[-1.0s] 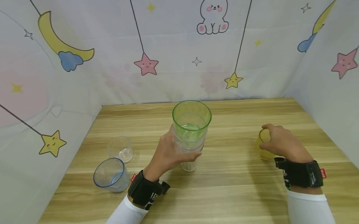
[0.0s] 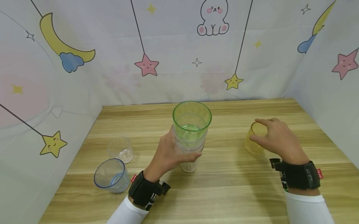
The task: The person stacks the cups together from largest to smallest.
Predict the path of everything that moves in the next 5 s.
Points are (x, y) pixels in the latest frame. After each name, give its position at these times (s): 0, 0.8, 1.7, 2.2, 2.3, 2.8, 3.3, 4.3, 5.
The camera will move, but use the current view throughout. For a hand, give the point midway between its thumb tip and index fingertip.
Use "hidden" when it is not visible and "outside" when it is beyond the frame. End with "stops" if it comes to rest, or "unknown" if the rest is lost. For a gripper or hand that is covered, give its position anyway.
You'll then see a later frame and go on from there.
yellow translucent cup: (257, 138) (250, 135) (247, 133) (244, 132) (244, 132) (244, 130) (241, 129) (238, 123) (239, 117)
right hand: (248, 128) (245, 125) (240, 124) (238, 122) (238, 122) (238, 120) (235, 119) (233, 114) (235, 106)

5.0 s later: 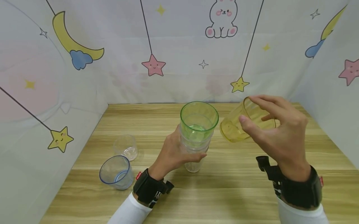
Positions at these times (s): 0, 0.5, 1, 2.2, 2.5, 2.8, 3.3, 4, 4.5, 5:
yellow translucent cup: (247, 120) (248, 114) (249, 110) (231, 96) (226, 94) (217, 96) (205, 106) (195, 113) (196, 113) (199, 113)
right hand: (243, 109) (245, 102) (245, 96) (224, 82) (216, 82) (208, 85) (192, 96) (182, 107) (187, 106) (190, 112)

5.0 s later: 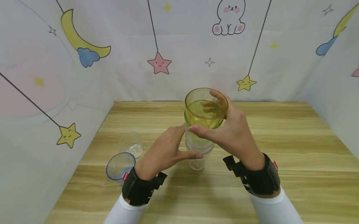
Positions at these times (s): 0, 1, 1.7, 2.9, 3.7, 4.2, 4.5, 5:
blue translucent cup: (121, 168) (121, 168) (121, 168) (121, 168) (121, 168) (136, 168) (137, 167) (146, 162)
left hand: (196, 139) (175, 140) (166, 135) (147, 145) (134, 155) (131, 160) (132, 159) (139, 152)
right hand: (197, 111) (192, 128) (191, 133) (195, 136) stops

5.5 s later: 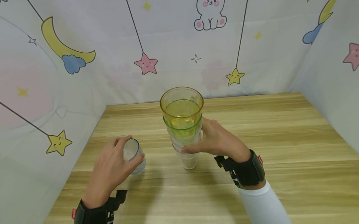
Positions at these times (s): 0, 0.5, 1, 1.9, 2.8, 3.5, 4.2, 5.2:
blue translucent cup: (131, 156) (136, 146) (142, 135) (140, 124) (130, 107) (124, 86) (140, 73) (181, 96)
left hand: (135, 144) (140, 135) (143, 126) (139, 118) (125, 99) (118, 75) (135, 58) (183, 81)

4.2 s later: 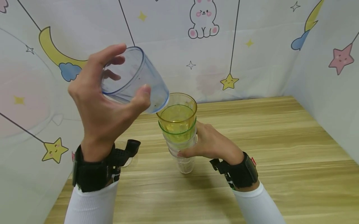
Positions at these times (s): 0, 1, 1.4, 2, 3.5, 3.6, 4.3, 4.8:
blue translucent cup: (136, 81) (176, 102) stops
left hand: (131, 66) (177, 87) (179, 91) (167, 111) (163, 125) (162, 124) (141, 123) (131, 126)

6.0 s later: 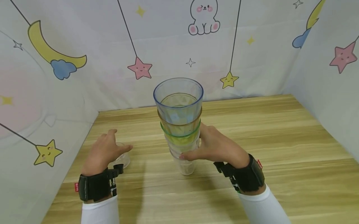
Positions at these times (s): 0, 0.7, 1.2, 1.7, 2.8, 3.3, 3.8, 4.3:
small clear cup: (121, 156) (120, 156) (119, 155) (120, 150) (132, 137) (139, 132) (140, 130) (142, 127)
left hand: (122, 139) (121, 146) (121, 148) (121, 142) (134, 128) (140, 123) (141, 120) (138, 116)

